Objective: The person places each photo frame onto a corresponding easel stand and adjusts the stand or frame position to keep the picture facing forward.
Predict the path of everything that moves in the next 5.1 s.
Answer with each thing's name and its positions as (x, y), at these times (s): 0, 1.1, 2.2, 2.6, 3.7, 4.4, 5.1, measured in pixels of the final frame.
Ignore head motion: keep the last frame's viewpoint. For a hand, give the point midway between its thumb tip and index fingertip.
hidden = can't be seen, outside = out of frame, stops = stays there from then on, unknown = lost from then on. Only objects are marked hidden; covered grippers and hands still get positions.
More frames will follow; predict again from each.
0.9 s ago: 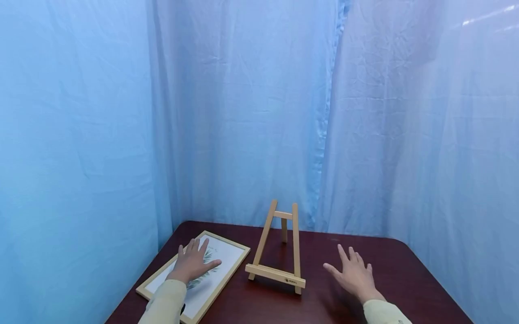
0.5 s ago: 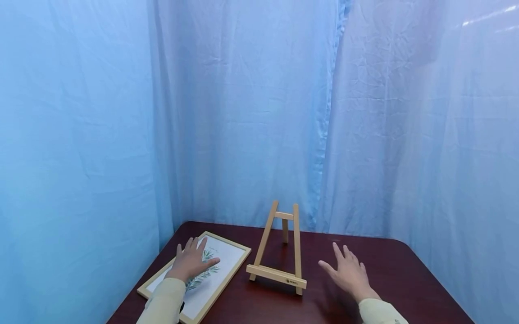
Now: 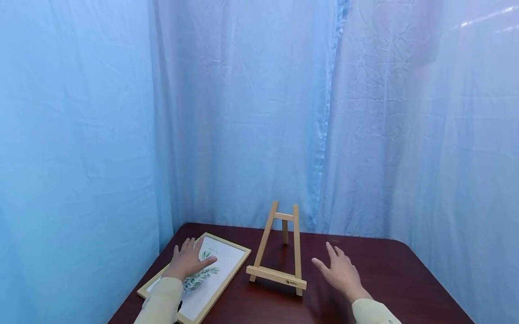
left hand: (215, 245) (204, 244) (190, 249) (187, 252) (176, 259) (173, 266) (168, 276)
right hand: (324, 250) (303, 247) (280, 250) (261, 258) (244, 278) (243, 282) (241, 285)

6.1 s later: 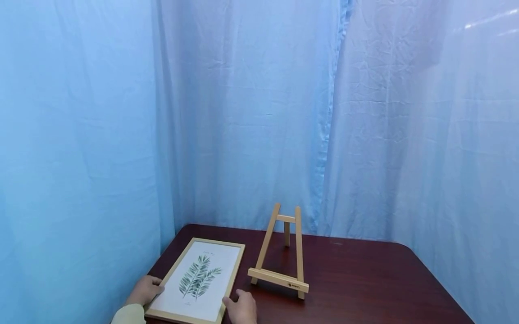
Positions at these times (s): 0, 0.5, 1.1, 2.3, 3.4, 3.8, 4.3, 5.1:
wooden photo frame with green leaf print: (199, 280) (198, 280) (198, 280) (203, 263) (214, 234) (218, 226) (222, 223) (232, 220)
right hand: (234, 293) (228, 300) (231, 304) (237, 278) (249, 256) (254, 251) (258, 249) (267, 248)

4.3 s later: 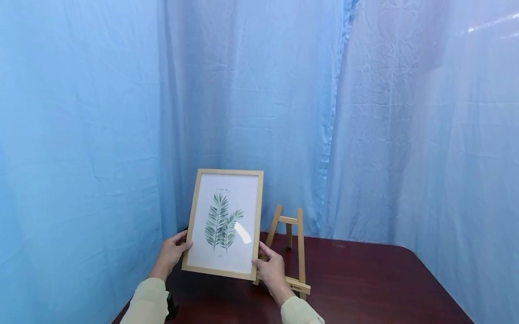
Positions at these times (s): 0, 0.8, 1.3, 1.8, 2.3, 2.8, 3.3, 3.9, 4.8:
wooden photo frame with green leaf print: (225, 223) (235, 221) (243, 221) (251, 220) (259, 221) (267, 220) (272, 220) (277, 220) (283, 224)
left hand: (196, 234) (205, 231) (212, 230) (220, 231) (227, 230) (235, 230) (241, 229) (245, 229) (251, 231)
right hand: (260, 250) (270, 249) (278, 249) (286, 252) (293, 252) (302, 250) (307, 249) (312, 250) (317, 252)

